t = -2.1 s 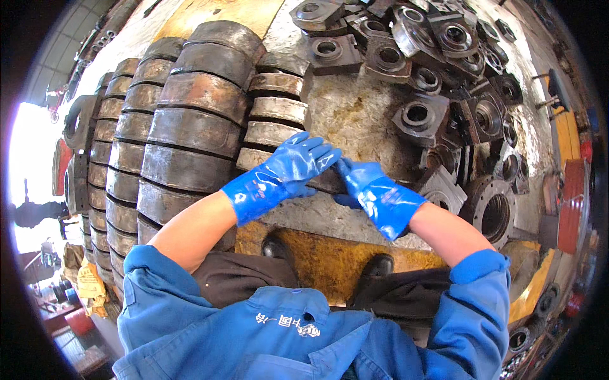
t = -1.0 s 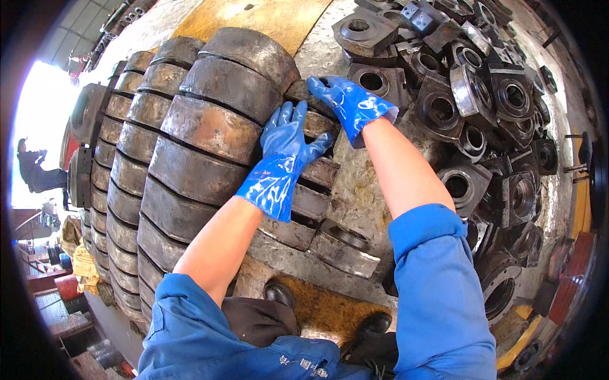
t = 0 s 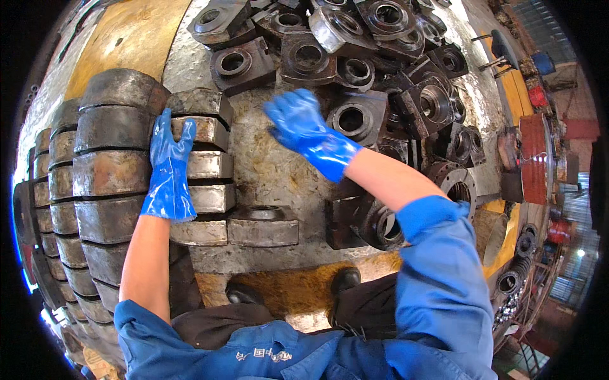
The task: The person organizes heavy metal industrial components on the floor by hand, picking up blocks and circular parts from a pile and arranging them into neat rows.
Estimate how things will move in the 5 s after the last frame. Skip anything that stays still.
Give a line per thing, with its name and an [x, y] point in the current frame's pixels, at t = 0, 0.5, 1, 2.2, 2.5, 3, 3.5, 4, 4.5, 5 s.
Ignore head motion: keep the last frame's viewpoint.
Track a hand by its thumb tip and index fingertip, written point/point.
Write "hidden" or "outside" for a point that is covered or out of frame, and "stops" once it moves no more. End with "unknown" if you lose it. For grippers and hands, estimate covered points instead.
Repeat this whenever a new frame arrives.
shiny-edged steel bearing block: [356, 119] [360, 112] [353, 131] [314, 125] stops
gray bearing block with round collar: [381, 223] [381, 223] [381, 223] [400, 219] [398, 218] [416, 221] [487, 243] [474, 226] stops
rusty steel bearing block: [344, 223] [344, 223] [344, 223] [344, 223] [344, 223] [344, 223] [344, 223] [344, 223] [357, 212] [377, 225]
left hand: [195, 122]/[169, 108] [212, 127]/[185, 108] [215, 126]/[189, 107] [266, 174]/[257, 138] [296, 229]/[302, 191] [289, 231]/[303, 197] [287, 231]/[305, 197] [377, 253]/[374, 223] [389, 220]/[391, 211] [398, 229]/[403, 226]
right hand: [276, 123]/[271, 105] [335, 131]/[335, 117] [341, 119]/[334, 109] [367, 245]/[363, 216] [362, 240]/[358, 211] [388, 207]/[378, 182] [482, 223]/[481, 193] [447, 228]/[459, 208] stops

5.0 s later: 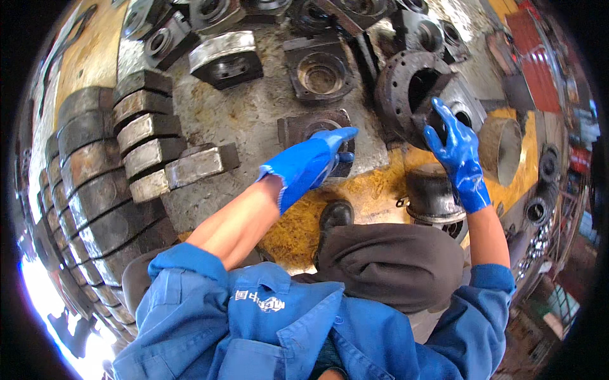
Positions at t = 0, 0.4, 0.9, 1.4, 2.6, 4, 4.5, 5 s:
rusty steel bearing block: [316, 135] [353, 138] [353, 132] [353, 132] [353, 132] [353, 132] [352, 130] [344, 119]
steel bearing block with wide bore: [319, 69] [319, 69] [319, 69] [319, 65] [313, 69] [327, 86] stops
left hand: [345, 134]/[359, 133] [343, 133]/[346, 133] [319, 85]/[324, 67] [317, 104]/[317, 93] [317, 63]/[311, 61] [327, 60]/[291, 43] [329, 139]/[352, 141] [309, 119]/[310, 119]
right hand: [427, 128]/[435, 100] [426, 129]/[434, 101] [426, 132]/[434, 102] [423, 131]/[432, 101] [422, 129]/[431, 99] [424, 128]/[432, 101] [432, 125]/[439, 100] [377, 150]/[395, 143]

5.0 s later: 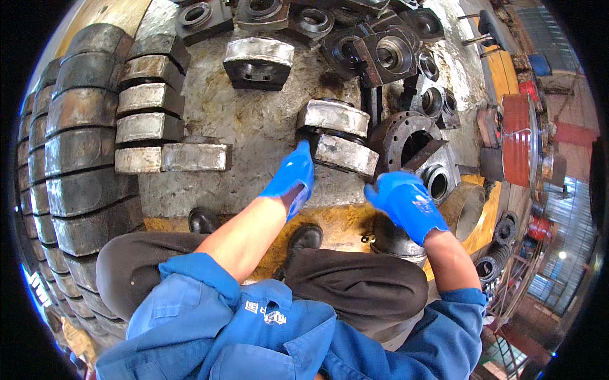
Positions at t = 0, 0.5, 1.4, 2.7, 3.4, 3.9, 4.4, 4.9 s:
shiny-edged steel bearing block: [259, 63] [259, 63] [259, 63] [259, 63] [286, 77] [351, 98] stops
left hand: [310, 144]/[309, 144] [310, 94]/[322, 102] [309, 105]/[319, 108] [288, 125]/[291, 85] [228, 160]/[229, 129] [226, 159]/[229, 128] [255, 115]/[255, 86] [239, 159]/[240, 134]
right hand: [367, 189]/[381, 187] [347, 173]/[347, 177] [344, 166]/[344, 164] [290, 71]/[297, 26] [304, 79]/[278, 52] [387, 67]/[385, 54] [414, 110]/[419, 100] [396, 83]/[392, 79]

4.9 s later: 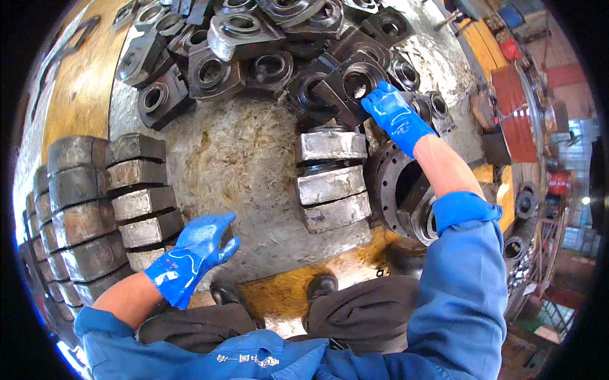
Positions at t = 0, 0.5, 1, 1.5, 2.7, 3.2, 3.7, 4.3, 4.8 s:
black square bearing block: [353, 87] [327, 85] [306, 102] [348, 89] [355, 105] [379, 109] stops
dark bearing block with bright edge: [310, 92] [310, 92] [310, 92] [310, 92] [310, 92] [309, 91] [317, 91] [286, 106] [275, 118]
left hand: [235, 243]/[229, 217] [235, 239]/[231, 214] [235, 235]/[231, 208] [236, 238]/[233, 211] [230, 235]/[227, 210] [204, 213]/[198, 187] [145, 180]/[129, 158] [149, 175]/[133, 153] [149, 173]/[135, 151]
right hand: [372, 107]/[367, 104] [347, 99]/[344, 86] [305, 99]/[324, 83] [366, 72]/[368, 74] [364, 87]/[376, 72] [316, 95]/[315, 76] [295, 96]/[301, 77] [265, 84]/[272, 91] [248, 94]/[257, 99]

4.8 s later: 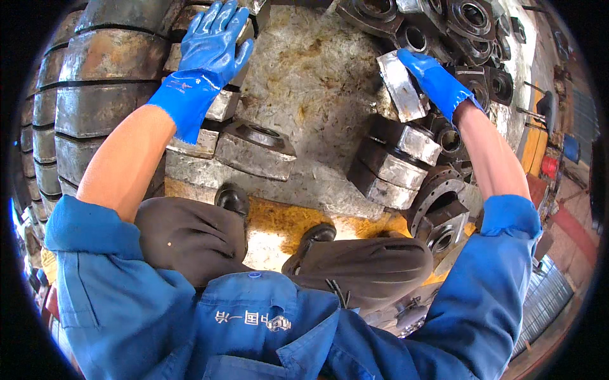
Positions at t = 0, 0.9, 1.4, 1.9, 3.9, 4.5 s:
dull steel bearing block: [255, 150] [255, 150] [272, 147] [276, 144] hidden hidden
shiny-edged steel bearing block: [407, 140] [407, 140] [407, 140] [407, 140] [419, 143] [420, 145]
dark bearing block with bright edge: [401, 86] [337, 160] [332, 154] [329, 155] [346, 175] [355, 184]
left hand: [243, 38]/[245, 7] [245, 39]/[244, 5] [263, 172]/[299, 132] [276, 169]/[293, 131] [317, 173]/[348, 143] [325, 183]/[354, 150]
right hand: [400, 53]/[393, 57] [313, 140]/[319, 136] [341, 167]/[339, 132] [340, 169]/[335, 134] [417, 166]/[430, 148] [418, 166]/[431, 149]

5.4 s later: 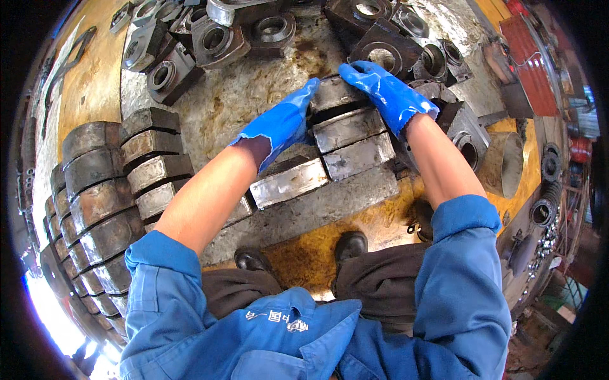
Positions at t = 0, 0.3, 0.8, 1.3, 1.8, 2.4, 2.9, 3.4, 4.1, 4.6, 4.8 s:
dull steel bearing block: [238, 209] [238, 209] [238, 209] [216, 212] [218, 212] [226, 212] stops
shiny-edged steel bearing block: [335, 94] [333, 98] [310, 107] stops
left hand: [314, 85]/[323, 92] [317, 85]/[327, 90] [188, 152]/[173, 118] [145, 205]/[137, 201] [149, 211]/[153, 205] [151, 213]/[146, 210] [198, 107]/[183, 73] [227, 53]/[221, 43] [164, 108]/[153, 87] [160, 129]/[150, 106] [163, 128]/[154, 103]
right hand: [340, 70]/[347, 69] [337, 73]/[343, 74] [318, 75]/[322, 51] [234, 220]/[200, 198] [241, 216]/[207, 198] [235, 213]/[206, 189] [311, 94]/[311, 72] [311, 94]/[311, 74] [306, 98]/[309, 79] [321, 78]/[320, 69] [377, 71]/[379, 67]

